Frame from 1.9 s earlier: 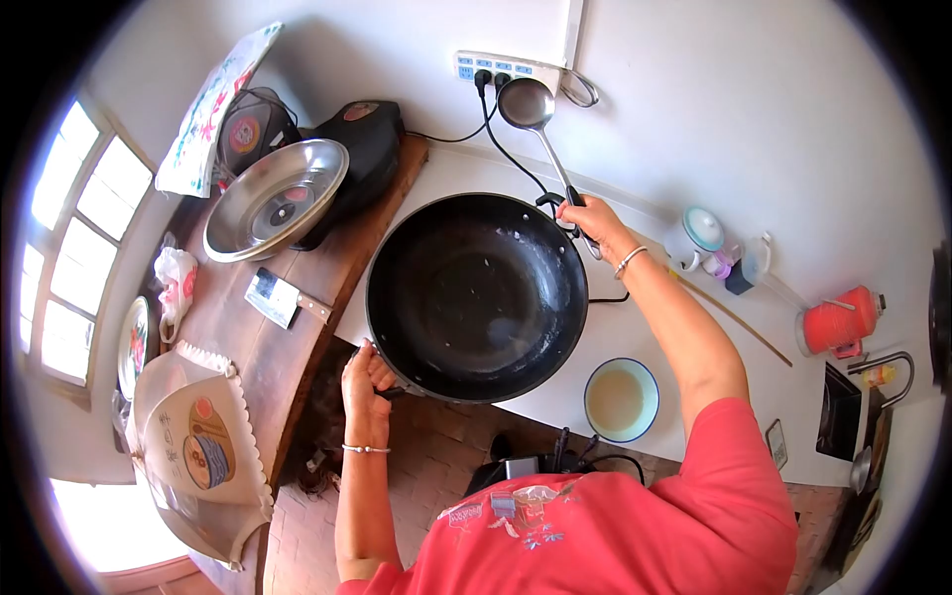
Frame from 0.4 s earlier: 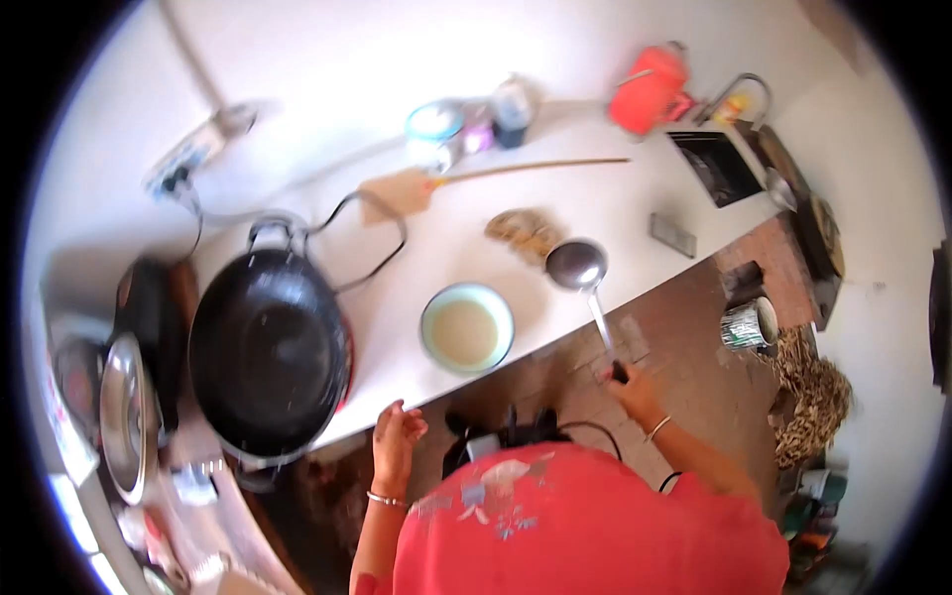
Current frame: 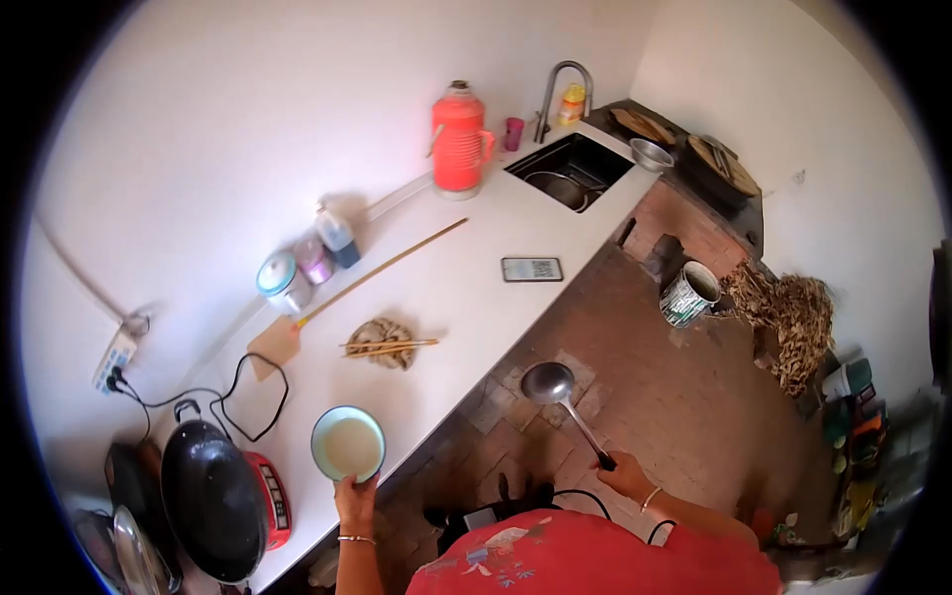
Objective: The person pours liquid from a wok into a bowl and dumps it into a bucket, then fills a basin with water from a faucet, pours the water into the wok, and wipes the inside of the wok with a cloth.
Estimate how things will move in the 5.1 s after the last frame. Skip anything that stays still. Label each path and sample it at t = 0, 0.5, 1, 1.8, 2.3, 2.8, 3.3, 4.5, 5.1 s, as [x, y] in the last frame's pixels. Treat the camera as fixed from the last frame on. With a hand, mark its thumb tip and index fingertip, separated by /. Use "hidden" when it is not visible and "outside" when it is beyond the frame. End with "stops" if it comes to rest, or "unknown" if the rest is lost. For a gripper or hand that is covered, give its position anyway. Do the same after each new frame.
metal ladle with black handle: [571, 411] [688, 422] [711, 411] [729, 411] [756, 405] [759, 394] [756, 350] [734, 318] [738, 365]
pale green bowl with blue rim: [348, 445] [386, 422] [558, 299] [696, 232] [722, 237] [737, 219] [674, 237] [638, 239] [676, 248]
left hand: [355, 473]/[345, 458] [387, 457]/[382, 442] [549, 328]/[545, 315] [690, 236]/[686, 233] [723, 237]/[713, 230] [733, 230]/[736, 214] [670, 235]/[665, 240] [630, 245]/[629, 248] [679, 256]/[678, 262]
right hand: [599, 472]/[595, 466] [686, 478]/[684, 476] [697, 454]/[695, 452] [712, 432]/[709, 431] [745, 416]/[743, 417] [748, 399]/[746, 400] [749, 362]/[747, 364] [736, 334]/[734, 338] [727, 370]/[723, 377]

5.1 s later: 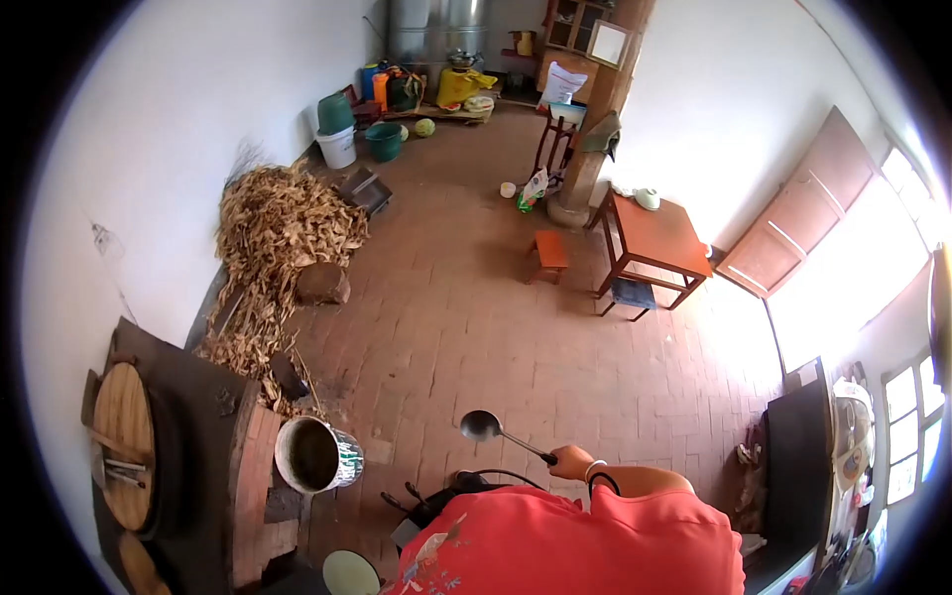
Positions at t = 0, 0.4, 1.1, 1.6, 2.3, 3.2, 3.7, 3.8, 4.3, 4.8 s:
metal ladle with black handle: [509, 437] [468, 419] outside outside outside outside outside outside outside outside
pale green bowl with blue rim: [351, 574] [337, 546] outside outside outside outside outside stops
left hand: [362, 567]/[363, 558] [352, 562]/[351, 550] outside outside outside outside outside outside outside outside
right hand: [550, 469]/[551, 464] [526, 440]/[523, 436] [386, 583]/[368, 582] outside outside outside outside outside outside outside

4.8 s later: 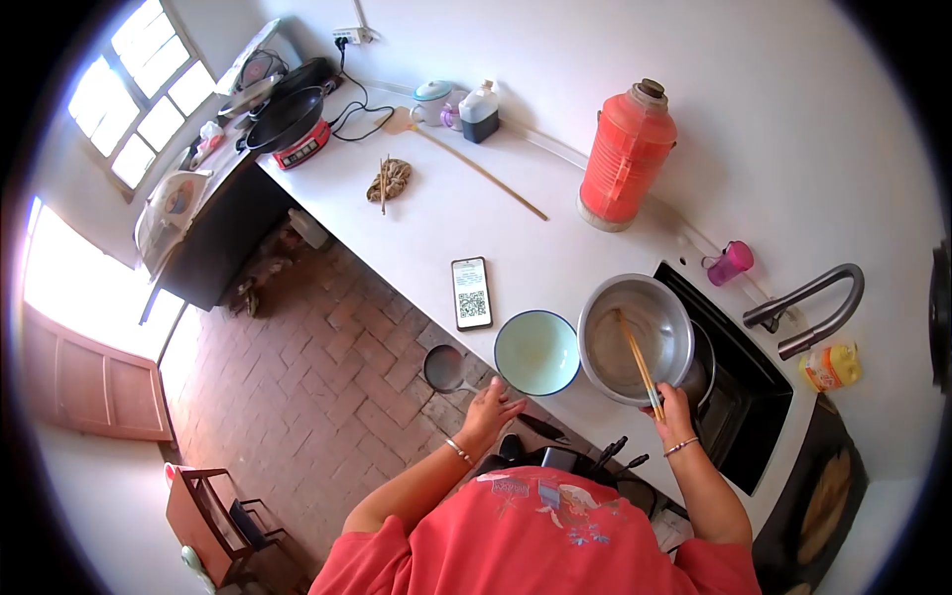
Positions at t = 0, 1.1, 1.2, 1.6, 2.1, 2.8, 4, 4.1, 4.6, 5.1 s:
metal ladle with black handle: [472, 388] [419, 252] [418, 249] [415, 239] stops
aluminium basin: [635, 339] [675, 384] [676, 384] [665, 370] [661, 352] [671, 378] [711, 378] [718, 376] [741, 364] [750, 359]
pair of wooden chopsticks: [641, 366] [675, 407] [675, 406] [667, 394] [666, 378] [678, 395] [791, 427] [811, 428] [805, 358] [802, 323]
left hand: [493, 380]/[503, 387] [420, 261]/[421, 252] [419, 259]/[419, 246] [422, 263]/[419, 247] [542, 353]/[548, 337] [638, 417]/[620, 380] [667, 407]/[668, 385] [675, 404]/[676, 387] [705, 389]/[704, 372] [719, 384]/[712, 370]
right hand: [660, 381]/[652, 388] [691, 434]/[682, 436] [692, 435]/[683, 437] [685, 420]/[675, 423] [688, 400]/[680, 404] [706, 411]/[699, 413] [760, 453]/[756, 450] [775, 445]/[771, 442] [784, 373]/[781, 372] [787, 323]/[786, 312]

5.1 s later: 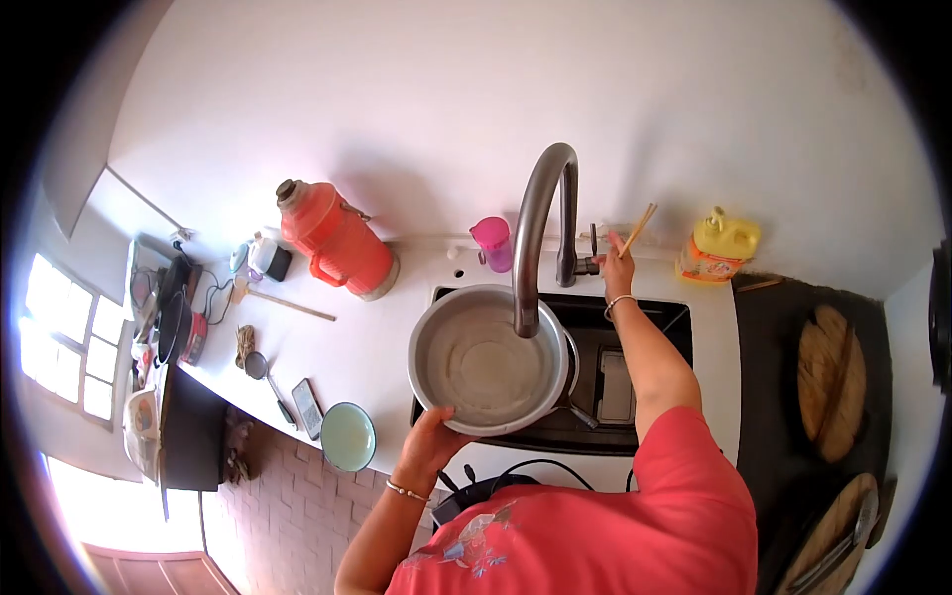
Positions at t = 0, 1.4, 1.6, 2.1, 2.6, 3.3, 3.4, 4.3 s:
aluminium basin: [488, 360] [493, 365] [491, 370] [490, 375] [475, 375] [477, 371] [479, 371] [489, 371]
pair of wooden chopsticks: [635, 234] [669, 367] [670, 389] [670, 390] [665, 385] [660, 389] stops
left hand: [450, 410]/[467, 388] [470, 416]/[477, 387] [469, 423]/[475, 389] [470, 426]/[472, 392] [459, 425]/[455, 386] [462, 423]/[465, 391] stops
right hand: [612, 249]/[605, 237] [647, 388]/[641, 388] [646, 415]/[641, 414] [651, 418]/[645, 415] [650, 415]/[644, 415] [647, 421]/[641, 416] stops

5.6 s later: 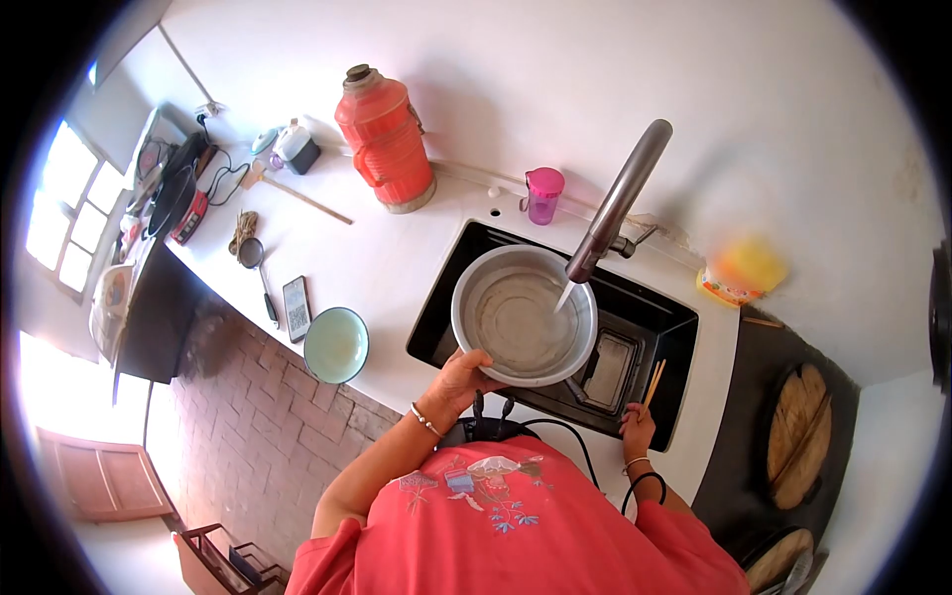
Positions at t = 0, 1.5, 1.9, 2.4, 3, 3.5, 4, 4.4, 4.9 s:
aluminium basin: [524, 315] [529, 321] [530, 323] [533, 322] [538, 322] [543, 322] [546, 315] [530, 312] [467, 347]
pair of wooden chopsticks: [653, 385] [652, 388] [653, 388] [655, 389] [695, 331] [681, 237] [685, 227] [679, 281] [634, 358]
left hand: [489, 361]/[498, 338] [492, 364]/[504, 348] [494, 363]/[504, 348] [495, 366]/[506, 349] [498, 361]/[509, 350] [500, 361]/[513, 351] [507, 352]/[516, 339] [495, 355]/[504, 337] [438, 403]/[447, 380]
right hand: [635, 411]/[628, 408] [635, 410]/[628, 408] [635, 411]/[628, 407] [637, 411]/[629, 408] [666, 340]/[661, 329] [649, 261]/[653, 247] [645, 234]/[643, 224] [653, 297]/[646, 306] [616, 392]/[615, 403]

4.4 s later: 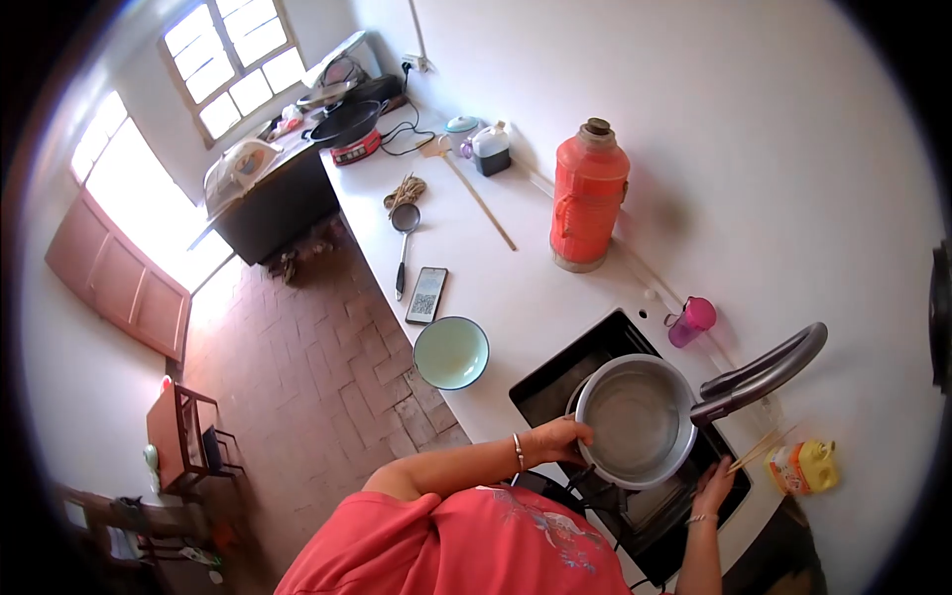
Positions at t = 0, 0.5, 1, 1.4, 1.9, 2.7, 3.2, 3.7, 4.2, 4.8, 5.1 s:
aluminium basin: [637, 421] [574, 424] [423, 423] [316, 408] [257, 382] [253, 296] [265, 261] [267, 234] [268, 231] [263, 236] [255, 237]
pair of wooden chopsticks: [756, 452] [685, 498] [633, 484] [545, 473] [521, 418] [474, 238] [426, 240] [377, 272] [397, 271] [417, 238] [407, 221]
left hand: [590, 441]/[603, 429] [522, 456]/[537, 439] [384, 468]/[400, 451] [289, 450]/[304, 435] [244, 421]/[255, 408] [240, 330]/[249, 320] [244, 289]/[255, 282] [244, 258]/[256, 252] stops
right hand: [729, 455]/[719, 460] [654, 518]/[647, 527] [608, 507]/[600, 518] [522, 500]/[515, 508] [489, 440]/[482, 451] [447, 263]/[445, 278] [403, 261]/[401, 274] [361, 282]/[357, 291] [375, 288]/[370, 295] [402, 257]/[396, 267] [391, 241]/[388, 251]

